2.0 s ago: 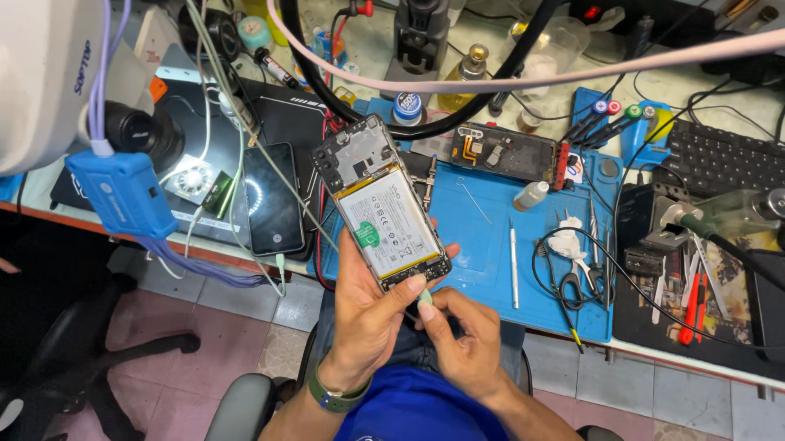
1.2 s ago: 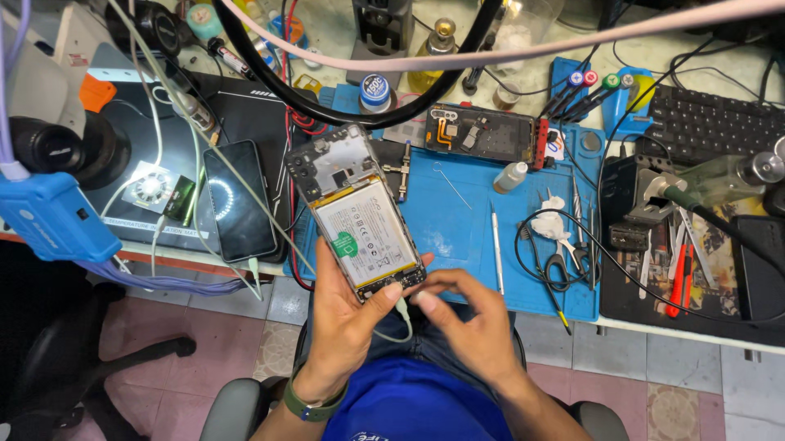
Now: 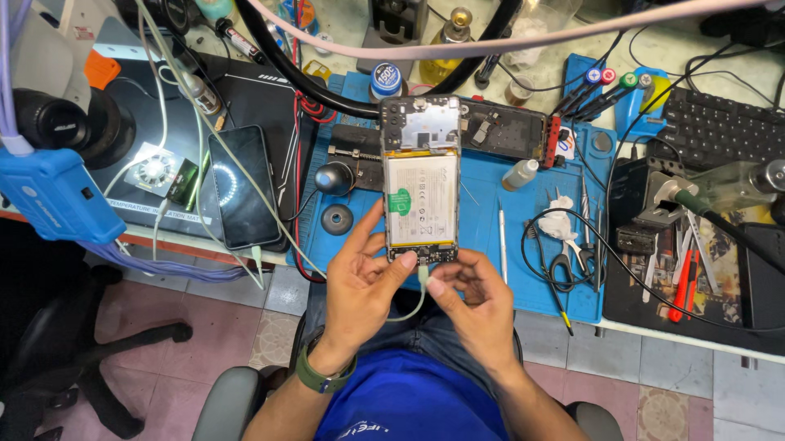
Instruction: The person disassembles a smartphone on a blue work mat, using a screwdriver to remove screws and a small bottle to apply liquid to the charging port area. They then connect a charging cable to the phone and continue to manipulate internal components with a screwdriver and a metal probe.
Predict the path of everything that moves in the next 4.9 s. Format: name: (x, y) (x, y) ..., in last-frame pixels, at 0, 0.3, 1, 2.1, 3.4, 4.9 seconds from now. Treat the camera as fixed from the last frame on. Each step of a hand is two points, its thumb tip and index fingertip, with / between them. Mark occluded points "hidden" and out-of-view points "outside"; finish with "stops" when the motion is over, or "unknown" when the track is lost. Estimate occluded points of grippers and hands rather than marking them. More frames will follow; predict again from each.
opened smartphone with exposed battery: (421, 180) (407, 177) (444, 211) (418, 194) (425, 210) (439, 192)
pale green charging cable: (423, 277) (421, 275) (424, 312) (389, 290) (319, 250) (427, 276)
left hand: (411, 258)/(385, 197) (405, 260)/(371, 202) (416, 287)/(402, 216) (394, 270)/(383, 225) (408, 261)/(391, 247) (429, 258)/(407, 193)
right hand: (432, 282)/(443, 251) (427, 283)/(424, 281) (518, 249)/(477, 189) (427, 192)/(423, 166) (483, 252)/(486, 219) (472, 212)/(468, 188)

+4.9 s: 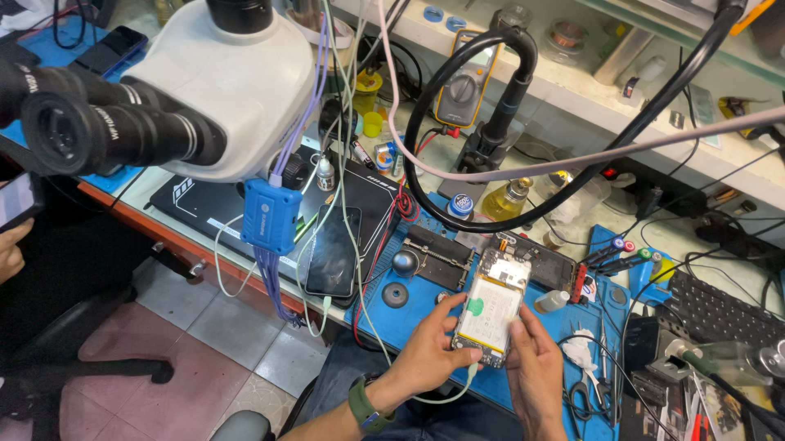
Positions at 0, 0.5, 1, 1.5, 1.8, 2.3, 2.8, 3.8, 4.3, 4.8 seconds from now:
opened smartphone with exposed battery: (493, 301) (448, 272) (445, 275) (453, 275) (398, 227) (423, 269) (423, 262) (414, 265) (407, 263) (376, 273)
pale green charging cable: (472, 371) (458, 345) (457, 346) (462, 345) (460, 370) (469, 318) (468, 314) (463, 319) (452, 317) (416, 341)
left hand: (479, 354)/(468, 294) (457, 328)/(432, 274) (458, 332)/(438, 275) (465, 332)/(447, 277) (423, 276)/(395, 230) (451, 298)/(433, 264) (452, 297)/(432, 264) (459, 308)/(424, 266) (451, 307)/(417, 263) (410, 327)/(382, 280)
right hand: (517, 327)/(514, 306) (460, 352)/(455, 357) (454, 353)/(451, 361) (460, 351)/(456, 356) (465, 372)/(459, 384) (473, 326)/(471, 322) (470, 321)/(473, 318) (466, 322)/(465, 320) (452, 321)/(452, 317) (415, 347)/(414, 351)

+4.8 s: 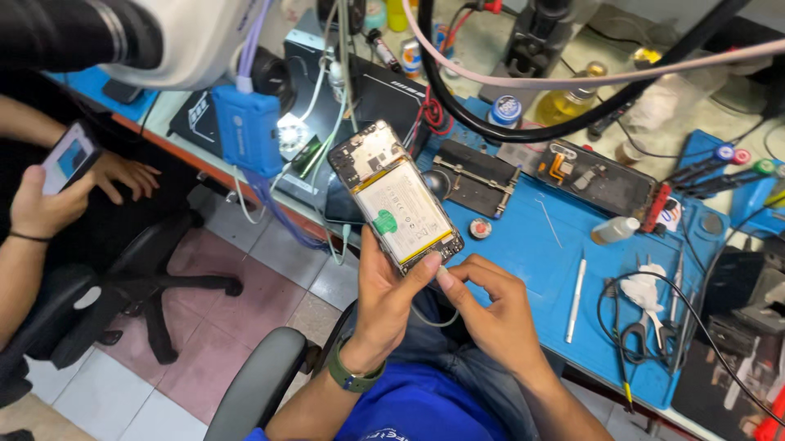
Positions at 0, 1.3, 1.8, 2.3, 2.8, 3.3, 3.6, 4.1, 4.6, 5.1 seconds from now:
opened smartphone with exposed battery: (395, 200) (352, 212) (374, 215) (391, 214) (398, 223) (483, 252) (483, 238) (486, 236) (494, 236) (499, 239)
pale green charging cable: (443, 273) (413, 285) (427, 291) (435, 292) (438, 308) (472, 330) (471, 318) (471, 316) (478, 316) (478, 322)
small black speaker module: hidden hidden hidden hidden hidden hidden hidden (621, 146) (554, 243) (536, 288)
left hand: (433, 259)/(403, 207) (393, 277)/(368, 226) (414, 277)/(384, 220) (422, 275)/(404, 232) (424, 291)/(405, 236) (475, 300)/(483, 255) (454, 259)/(480, 239) (454, 257)/(482, 240) (462, 261)/(488, 241) (457, 265)/(482, 244)
right hand: (442, 279)/(441, 283) (412, 292)/(408, 294) (422, 301)/(433, 286) (430, 298)/(437, 290) (478, 302)/(485, 282) (594, 230)/(580, 184) (607, 226)/(591, 190) (616, 161)/(630, 145) (552, 257)/(565, 232) (539, 305)/(554, 286)

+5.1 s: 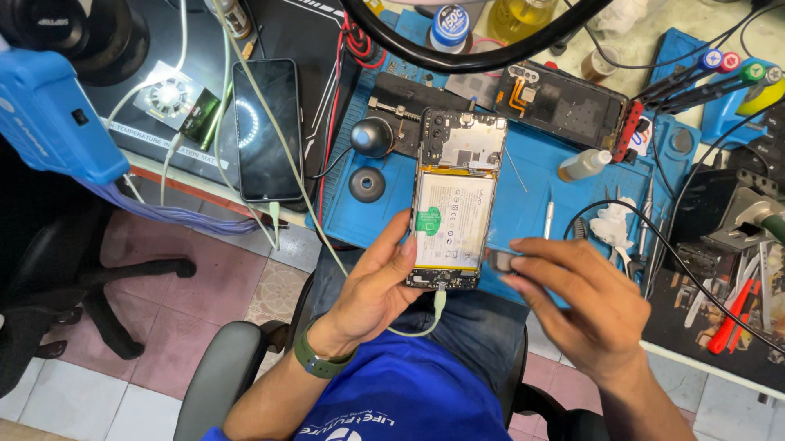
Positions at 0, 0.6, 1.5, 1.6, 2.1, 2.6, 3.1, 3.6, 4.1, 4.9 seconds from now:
opened smartphone with exposed battery: (455, 200) (455, 196) (458, 197) (457, 196) (453, 194) (457, 192) (449, 204) (467, 220) (480, 219) (476, 214)
pale green charging cable: (439, 301) (438, 296) (438, 316) (438, 316) (441, 316) (452, 297) (468, 296) (466, 292) (468, 284) (467, 281)
small black speaker module: (502, 260) (491, 303) (429, 276) (428, 275) (440, 272) (452, 276) (453, 278) (459, 273) (464, 267) (469, 264)
left hand: (408, 241)/(437, 206) (408, 235)/(438, 207) (412, 239)/(441, 209) (412, 240)/(439, 208) (427, 268)/(437, 203) (434, 269)/(439, 206) (451, 283)/(436, 212) (461, 273)/(450, 216) (463, 267)/(447, 193) (455, 267)/(457, 200)
right hand: (506, 277)/(522, 258) (483, 314)/(509, 291) (442, 294)/(435, 277) (442, 295)/(434, 276) (451, 301)/(431, 276) (487, 286)/(478, 276) (486, 276)/(472, 282) (629, 309)/(619, 316) (767, 307)/(770, 307) (685, 303)/(694, 305)

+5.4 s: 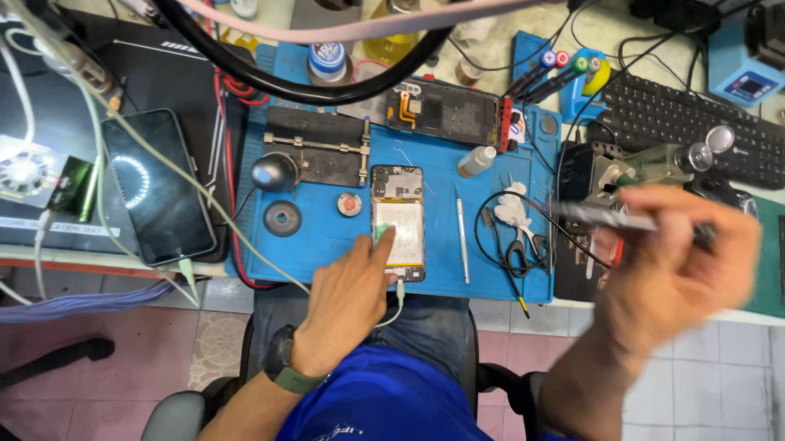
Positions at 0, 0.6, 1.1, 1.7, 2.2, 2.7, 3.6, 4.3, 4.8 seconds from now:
silver precision screwdriver: (619, 220) (504, 114) (546, 178) (465, 259) (464, 261) stops
left hand: (391, 279)/(388, 231) (389, 290)/(388, 280) (390, 280)/(391, 268) (400, 295)/(398, 265) (406, 303)/(399, 267) stops
right hand: (661, 218)/(668, 219) (513, 100)/(539, 70) (554, 165)/(586, 139) (481, 244)/(499, 224) (480, 244)/(496, 226) (479, 246)/(496, 228) (484, 251)/(502, 235) (487, 255)/(506, 238) (481, 253)/(500, 235)

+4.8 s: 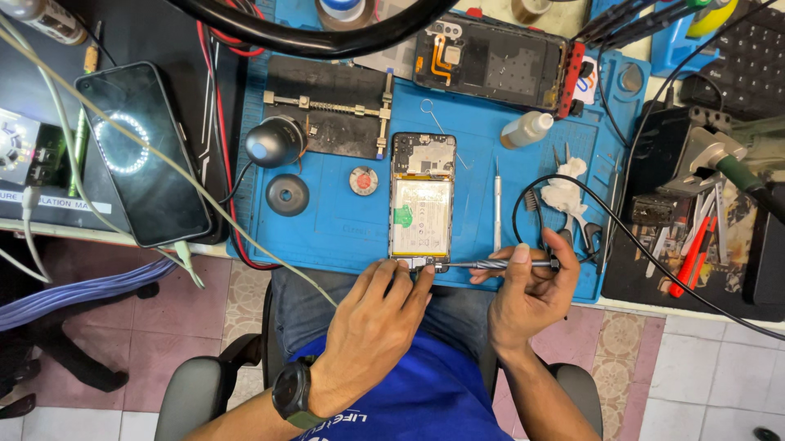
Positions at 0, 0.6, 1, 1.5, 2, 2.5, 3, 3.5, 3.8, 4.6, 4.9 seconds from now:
silver precision screwdriver: (500, 263) (504, 265) (500, 265) (498, 269) (449, 273) (449, 266) (453, 271) (457, 276) (588, 65) (513, 277) (503, 267)
left hand: (426, 301)/(426, 264) (426, 301)/(427, 262) (426, 299)/(426, 261) (424, 302)/(425, 263) (420, 308)/(423, 272) (410, 305)/(423, 264) (418, 309)/(423, 267) (412, 307)/(421, 265) (407, 306)/(422, 266) (411, 302)/(421, 272) (413, 299)/(420, 272)
right hand: (520, 251)/(547, 230) (526, 254)/(552, 234) (519, 253)/(544, 232) (519, 258)/(546, 237) (451, 285)/(456, 272) (461, 277)/(463, 256) (454, 288)/(457, 254) (457, 288)/(451, 246) (576, 67)/(630, 4) (527, 251)/(544, 244) (516, 250)/(534, 245)

